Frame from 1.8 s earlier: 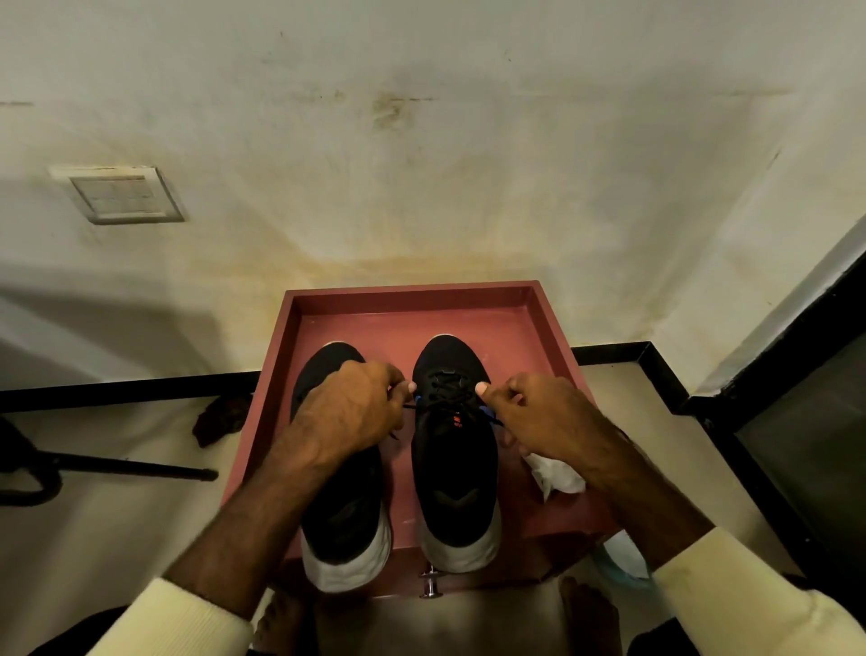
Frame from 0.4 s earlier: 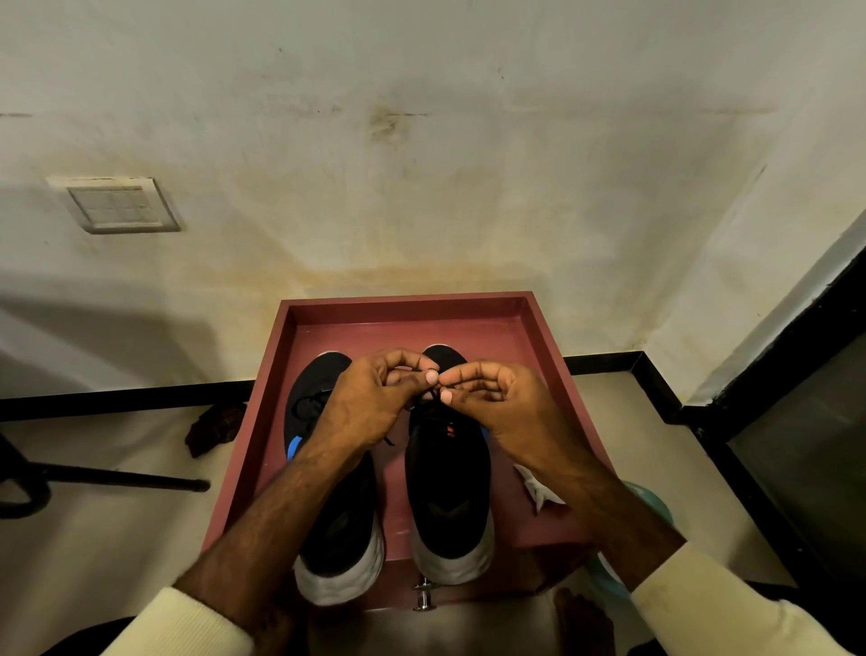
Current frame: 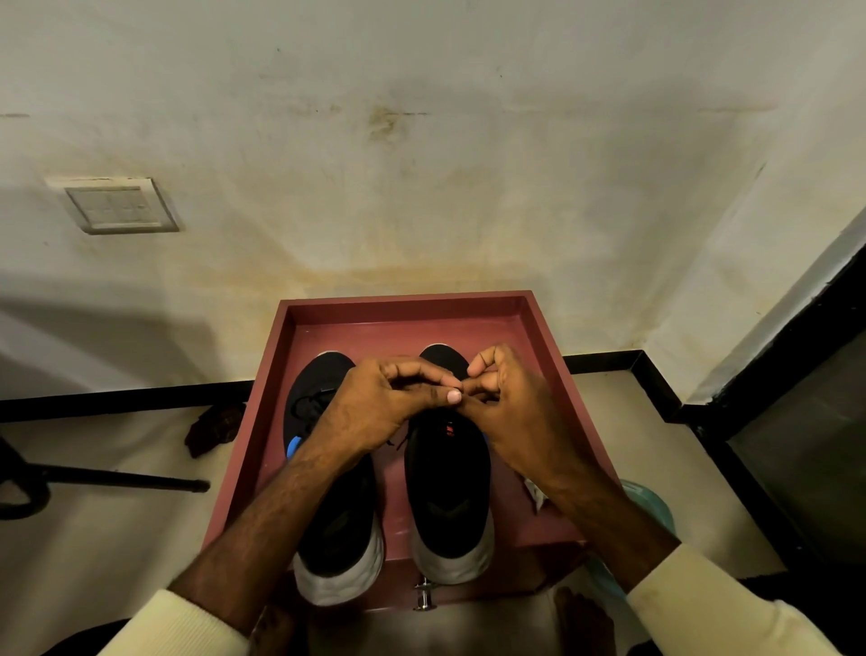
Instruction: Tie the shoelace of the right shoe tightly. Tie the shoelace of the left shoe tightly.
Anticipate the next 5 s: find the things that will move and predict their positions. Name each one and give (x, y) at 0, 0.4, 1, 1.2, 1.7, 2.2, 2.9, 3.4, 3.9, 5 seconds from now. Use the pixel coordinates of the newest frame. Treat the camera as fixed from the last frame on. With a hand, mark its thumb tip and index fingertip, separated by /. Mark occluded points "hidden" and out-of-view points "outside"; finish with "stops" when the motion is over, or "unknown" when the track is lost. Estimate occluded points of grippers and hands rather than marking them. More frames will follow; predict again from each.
black sneaker with white sole (right foot): (449, 463) (449, 462) (447, 462) (445, 463) (444, 464) (446, 461) (445, 461) (444, 453) (457, 449) (475, 439)
left hand: (455, 397)/(455, 383) (452, 391)/(430, 382) (444, 387)/(446, 385) (445, 394)/(445, 393) (414, 394)/(400, 388) (394, 408)/(398, 409) (384, 388)/(391, 387) (433, 446)/(418, 418) (452, 437)/(436, 409) (287, 369)/(292, 376)
right hand: (444, 396)/(469, 375) (444, 403)/(441, 383) (447, 413)/(440, 411) (446, 412)/(445, 399) (469, 398)/(481, 403) (478, 411)/(489, 412) (449, 440)/(442, 417) (457, 412)/(452, 400) (474, 400)/(464, 386) (439, 383)/(435, 367)

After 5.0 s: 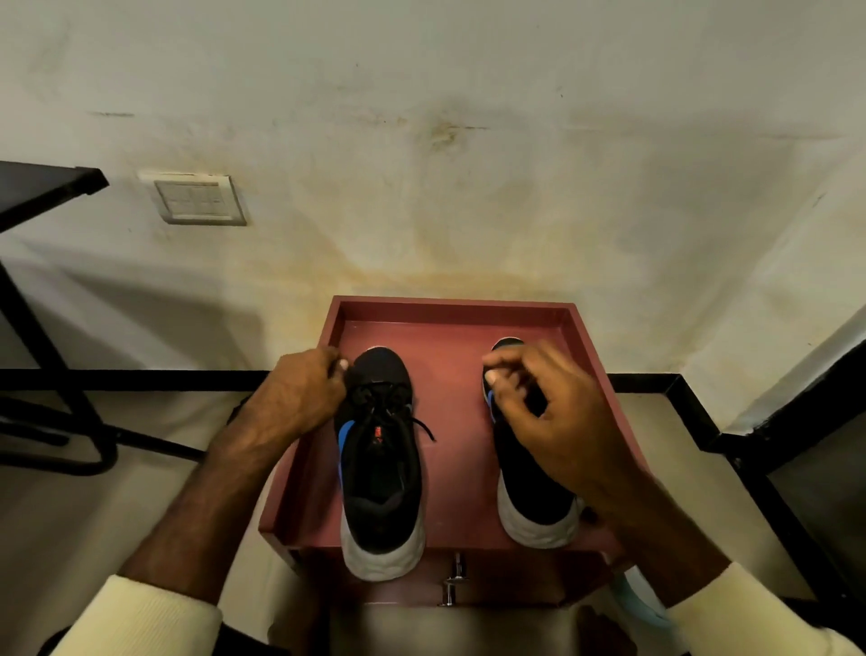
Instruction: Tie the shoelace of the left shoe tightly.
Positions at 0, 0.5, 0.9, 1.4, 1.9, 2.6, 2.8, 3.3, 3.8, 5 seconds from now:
black sneaker with white sole (left foot): (379, 460) (379, 462) (407, 473) stops
left hand: (346, 358)/(347, 365) (347, 417)/(358, 408) (361, 418)/(374, 396) (388, 409)/(387, 390) (372, 444)/(378, 440) (389, 421)/(396, 423) (384, 422)/(382, 422) (384, 401)/(389, 389) (390, 426)/(385, 427) (376, 435)/(367, 437)
right hand: (494, 380)/(490, 365) (399, 434)/(404, 411) (453, 425)/(439, 421) (447, 423)/(453, 422) (440, 415)/(438, 414) (418, 440)/(427, 417) (423, 450)/(429, 418) (423, 448)/(430, 415) (425, 447)/(426, 412) (444, 410)/(464, 432)

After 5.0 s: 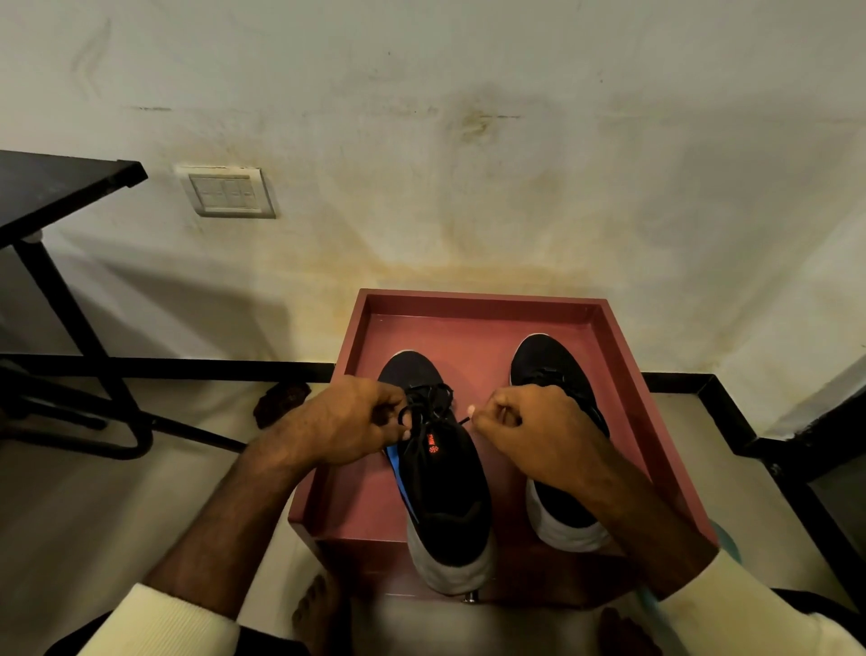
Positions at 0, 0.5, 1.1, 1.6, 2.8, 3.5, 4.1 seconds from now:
left hand: (406, 430)/(396, 431) (413, 419)/(408, 416) (398, 421)/(396, 421) (400, 434)/(402, 433) (450, 463)/(424, 424) (436, 453)/(423, 430) (417, 431)/(412, 417)
right hand: (475, 407)/(495, 429) (442, 416)/(426, 412) (430, 442)/(409, 423) (422, 416)/(405, 407) (451, 337)/(441, 321) (489, 409)/(460, 398) (493, 419)/(503, 427)

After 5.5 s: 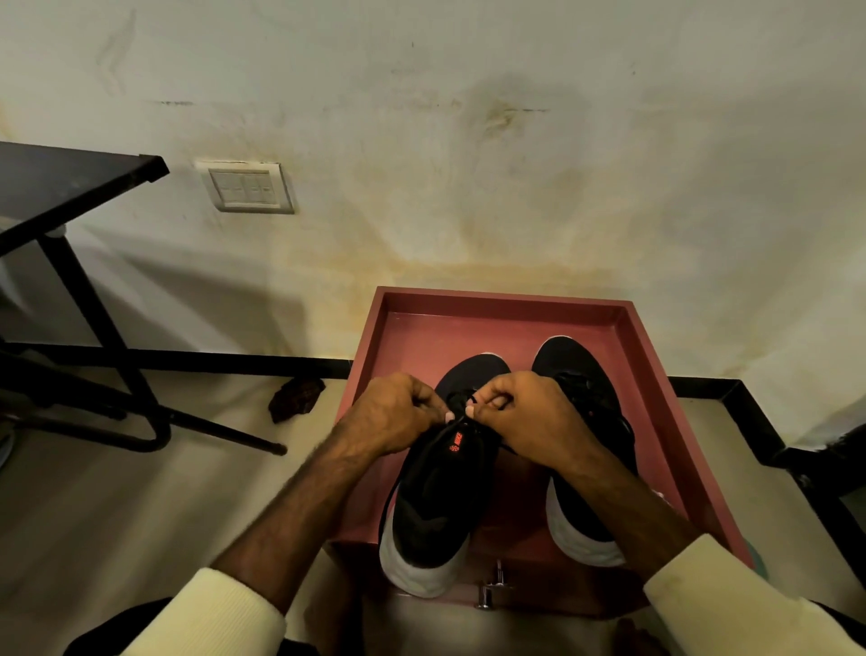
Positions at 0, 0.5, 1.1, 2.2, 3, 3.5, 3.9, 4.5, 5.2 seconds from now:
left hand: (450, 412)/(448, 416) (446, 409)/(447, 413) (451, 422)/(455, 422) (434, 402)/(440, 403) (439, 451)/(447, 421) (441, 436)/(440, 413) (427, 427)/(431, 407) stops
right hand: (469, 407)/(474, 415) (471, 413)/(469, 403) (468, 413)/(468, 403) (480, 410)/(483, 415) (482, 430)/(490, 431) (473, 417)/(469, 419) (481, 424)/(486, 424) (472, 426)/(470, 425) (478, 441)/(472, 434)

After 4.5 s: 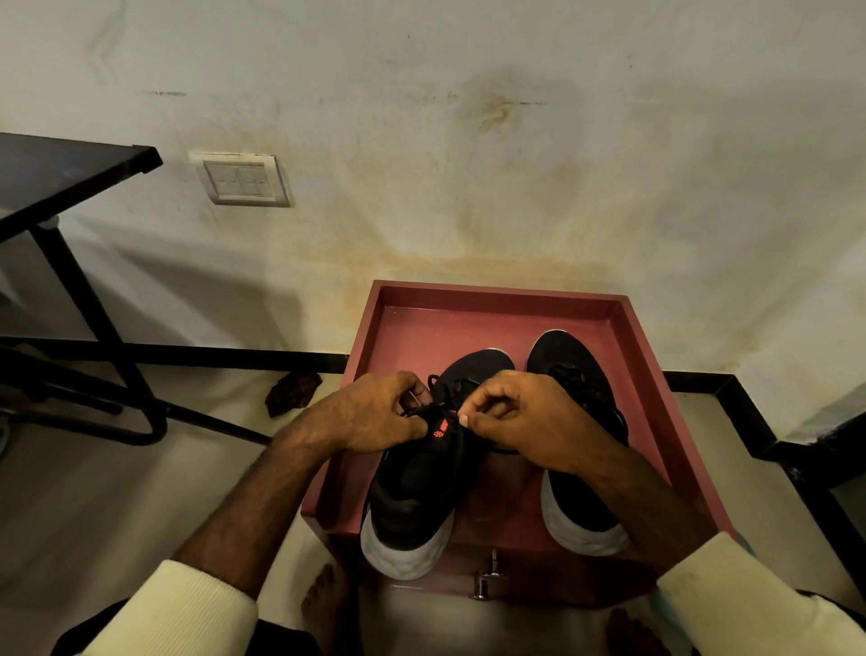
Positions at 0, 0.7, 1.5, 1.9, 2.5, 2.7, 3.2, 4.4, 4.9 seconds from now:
black sneaker with white sole (left foot): (430, 463) (430, 462) (431, 463) (429, 464) (431, 464) (431, 463) (432, 463) (451, 463) (456, 464)
left hand: (424, 425)/(427, 403) (425, 422)/(427, 403) (427, 433)/(431, 409) (426, 428)/(428, 404) (428, 431)/(429, 408) (428, 431)/(429, 407) (428, 431)/(428, 408) (444, 443)/(433, 426) (420, 411)/(416, 419)
right hand: (467, 418)/(465, 417) (473, 432)/(467, 425) (475, 417)/(485, 431) (464, 426)/(468, 427) (468, 427)/(470, 427) (478, 415)/(478, 429) (473, 430)/(471, 428) (487, 407)/(493, 412) (481, 449)/(495, 425)

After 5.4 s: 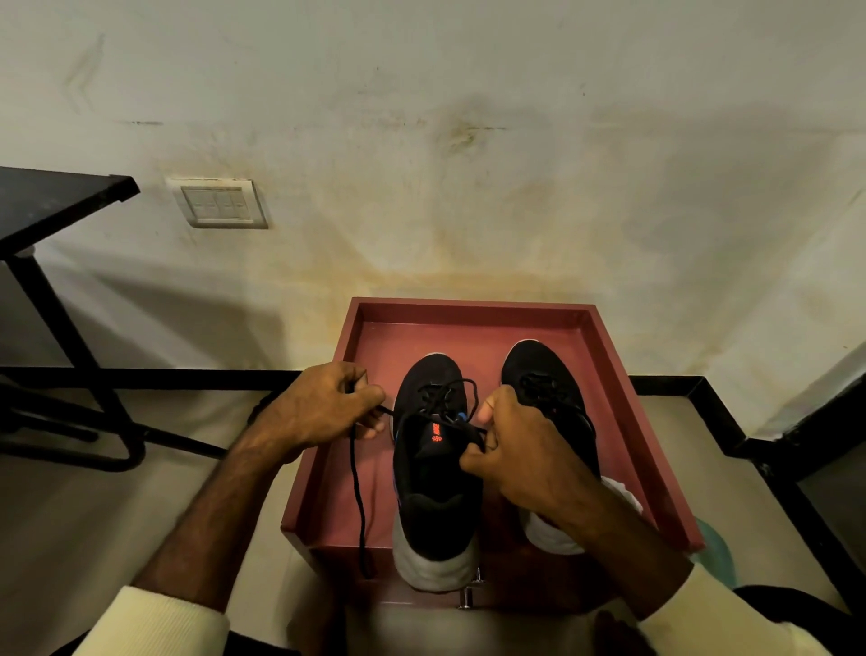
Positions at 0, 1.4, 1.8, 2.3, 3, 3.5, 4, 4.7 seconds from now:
left hand: (377, 388)/(365, 400) (379, 420)/(376, 438) (421, 424)/(412, 417) (409, 452)/(403, 437) (436, 447)/(445, 435) (443, 437)/(433, 418) (455, 447)/(445, 441) (455, 445)/(454, 452)
right hand: (469, 445)/(482, 418) (455, 416)/(454, 413) (462, 453)/(458, 438) (485, 428)/(496, 432) (465, 437)/(459, 440) stops

